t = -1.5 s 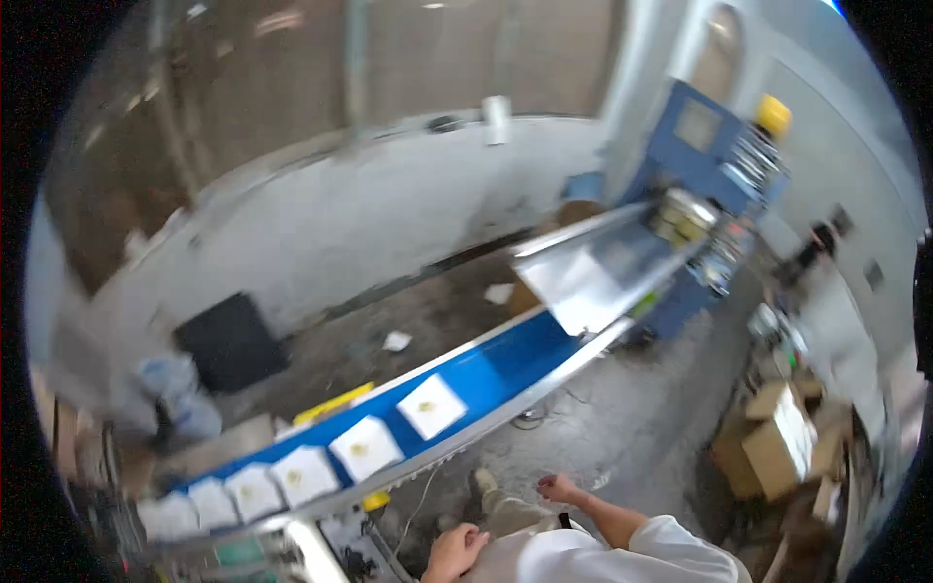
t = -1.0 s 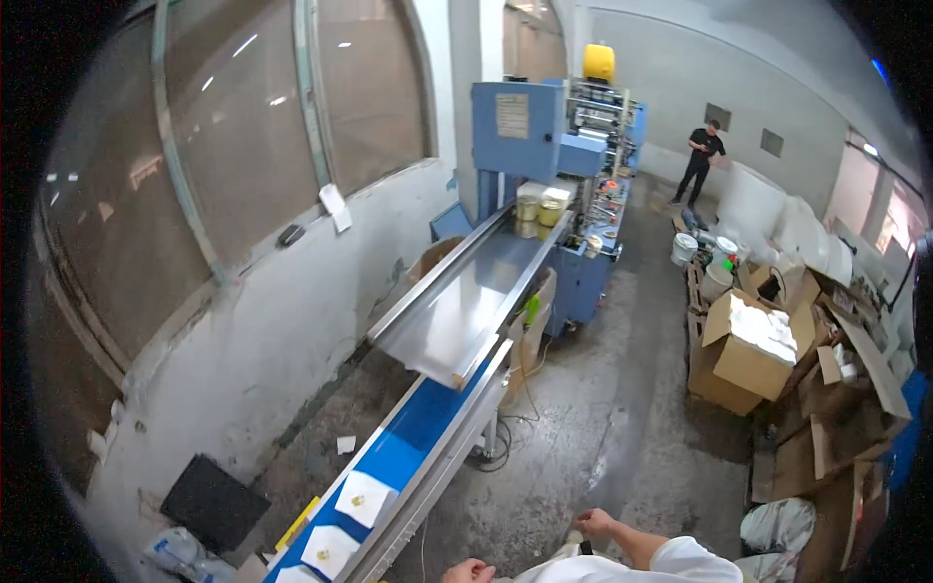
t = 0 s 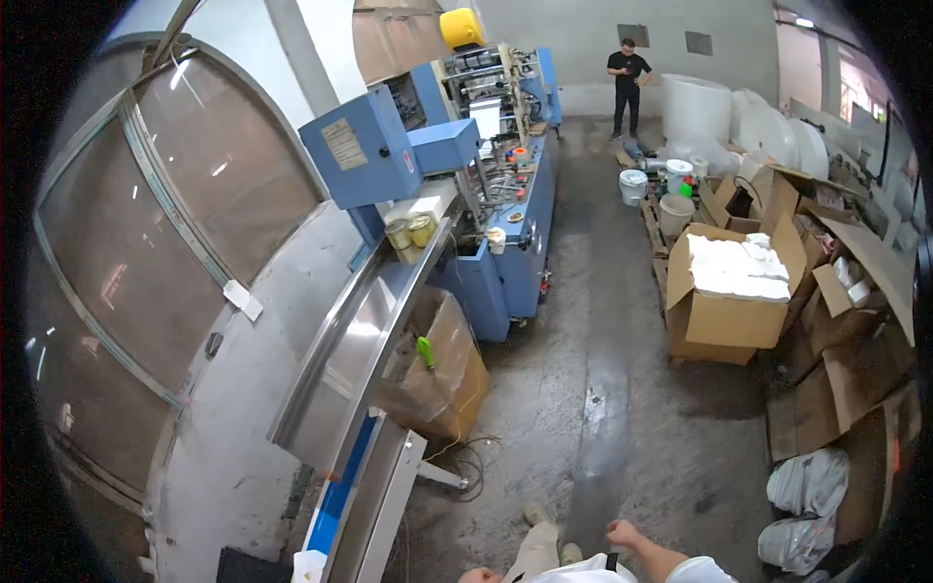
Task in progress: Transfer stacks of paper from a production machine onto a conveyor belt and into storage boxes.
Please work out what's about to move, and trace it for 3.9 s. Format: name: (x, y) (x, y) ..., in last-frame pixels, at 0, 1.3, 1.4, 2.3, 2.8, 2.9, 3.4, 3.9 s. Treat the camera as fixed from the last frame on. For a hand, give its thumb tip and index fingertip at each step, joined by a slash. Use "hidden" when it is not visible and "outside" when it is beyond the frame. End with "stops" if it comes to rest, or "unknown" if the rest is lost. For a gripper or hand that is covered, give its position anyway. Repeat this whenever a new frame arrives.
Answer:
green air blow gun: (424, 350) (424, 350) (424, 350) (410, 366) (401, 393) (400, 398) (403, 377) (403, 377)
left hand: (506, 577)/(500, 579) (493, 413)/(486, 428) (479, 397)/(471, 411) (434, 376)/(432, 383) (424, 402)/(421, 405) (426, 400)/(423, 403) (503, 453)/(505, 459) (518, 450)/(518, 455)
right hand: (610, 538)/(613, 532) (642, 399)/(642, 402) (643, 387)/(643, 389) (616, 343)/(617, 342) (576, 344)/(585, 347) (580, 341)/(587, 347) (600, 365)/(602, 369) (625, 394)/(628, 398)

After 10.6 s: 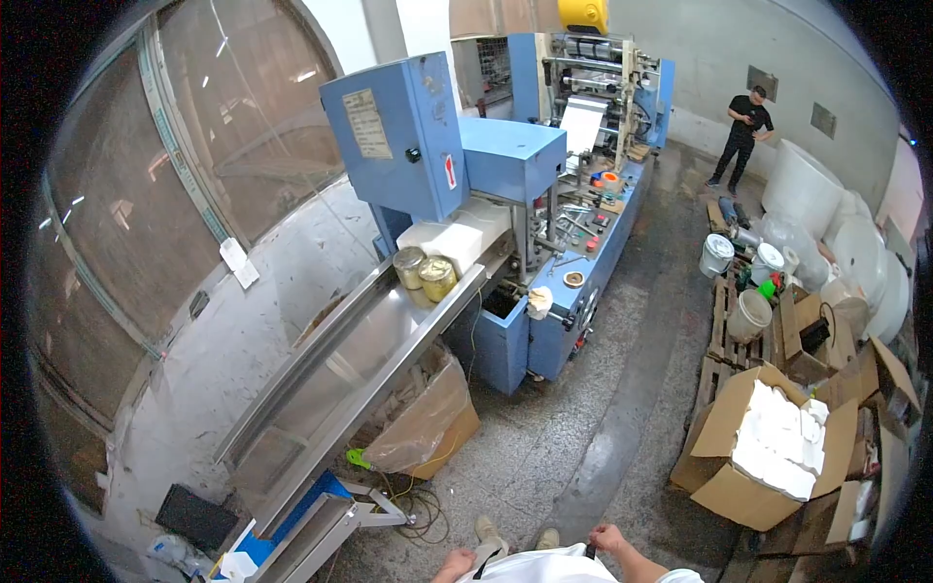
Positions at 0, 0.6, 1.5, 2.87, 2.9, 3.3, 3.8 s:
left hand: (479, 555)/(477, 558) (481, 555)/(479, 559) (479, 555)/(479, 558) (480, 551)/(475, 550) (481, 551)/(476, 550) (500, 547)/(493, 546) (526, 507)/(524, 510)
right hand: (592, 535)/(594, 536) (593, 535)/(594, 536) (592, 534)/(593, 534) (569, 537)/(565, 544) (571, 537)/(567, 543) (595, 538)/(591, 539) (637, 507)/(640, 512)

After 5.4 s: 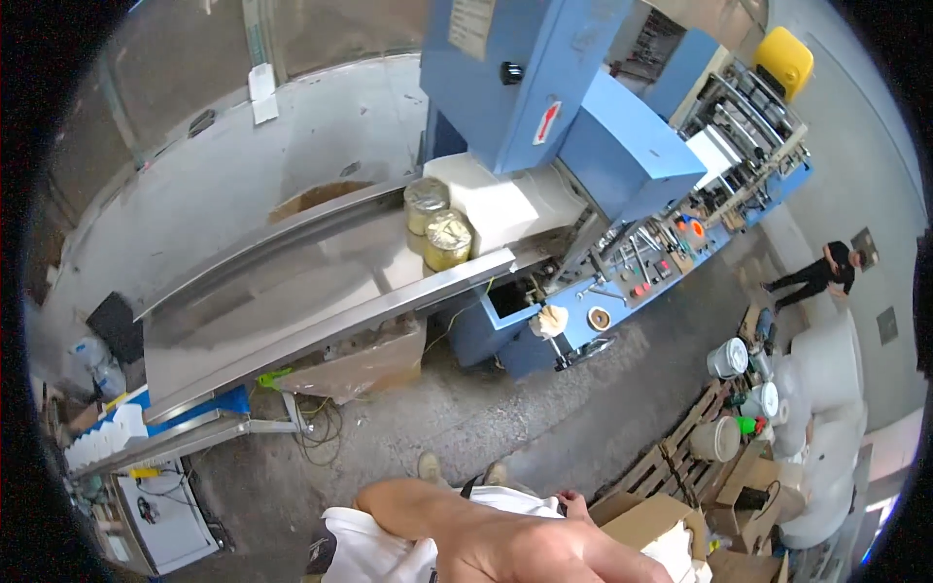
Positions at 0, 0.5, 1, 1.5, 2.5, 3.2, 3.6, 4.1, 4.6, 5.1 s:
left hand: outside (601, 538)/(600, 535) (569, 582)/(579, 570) outside/(578, 576) outside/(576, 575) outside/(564, 572) (577, 551)/(584, 539) (656, 500)/(655, 491) (644, 490)/(645, 481) (573, 422)/(560, 411)
right hand: (559, 496)/(559, 496) (552, 509)/(552, 508) (546, 508)/(546, 507) (546, 509)/(546, 509) (545, 509)/(546, 508) (548, 506)/(548, 505) (563, 489)/(564, 490) (605, 455)/(604, 455) (608, 448)/(606, 449) (653, 342)/(651, 344)

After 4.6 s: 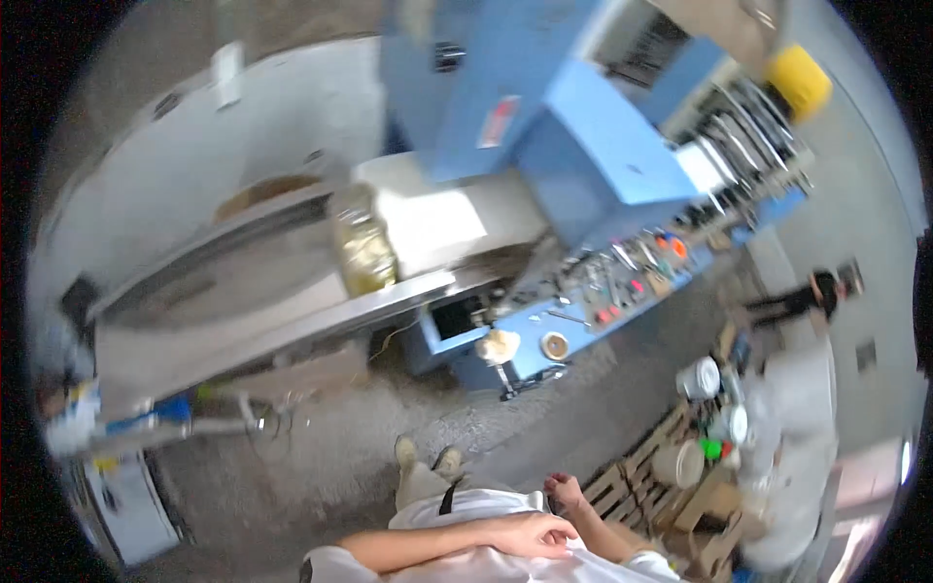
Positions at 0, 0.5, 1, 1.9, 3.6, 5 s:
long stack of white paper napkins: (437, 219) (437, 219) (437, 219) (437, 219) (437, 219) (425, 201)
left hand: (571, 555)/(575, 540) (503, 465)/(492, 449) (450, 452)/(439, 444) (473, 430)/(462, 429) (383, 164)/(397, 152) unknown
right hand: (551, 479)/(549, 478) (609, 369)/(607, 371) (619, 301)/(623, 308) (618, 309)/(618, 309) (513, 244)/(526, 244) (511, 229)/(514, 235)

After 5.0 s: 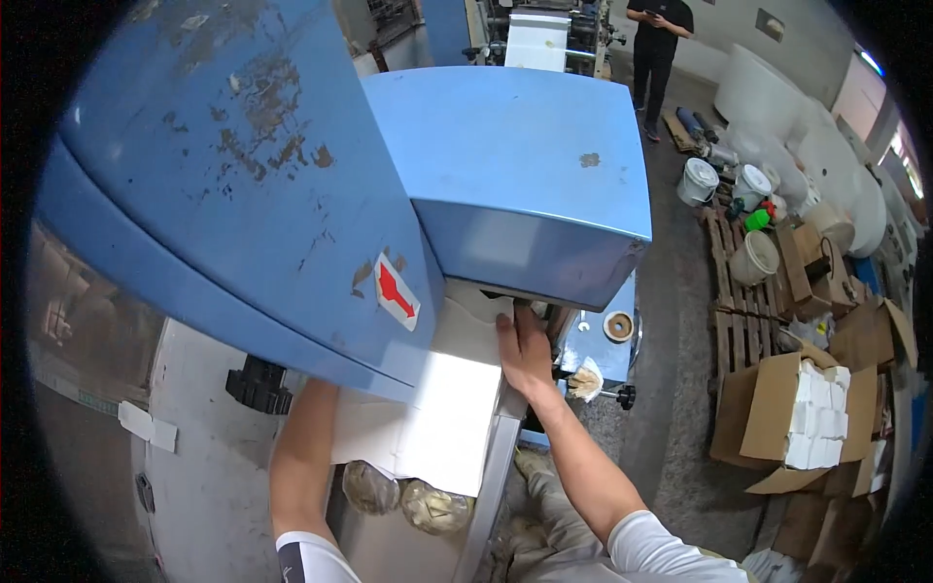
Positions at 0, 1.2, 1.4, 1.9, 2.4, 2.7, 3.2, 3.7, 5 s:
long stack of white paper napkins: (426, 408) (418, 422) (416, 426) (415, 433) (408, 441) (401, 459) (391, 499) (377, 567) outside
jar with yellow contents: (436, 506) (436, 506) (436, 506) (436, 506) (436, 506) (436, 506) outside outside outside
jar with grey top: (370, 485) (370, 485) (370, 485) (370, 485) (370, 485) (370, 485) outside outside outside
right hand: (508, 320)/(512, 314) (500, 348)/(510, 342) (499, 353)/(508, 345) (496, 367)/(504, 351) (486, 384)/(497, 371) (475, 405)/(485, 389) (450, 483)/(466, 468) (419, 577)/(434, 560) (348, 573)/(349, 548)

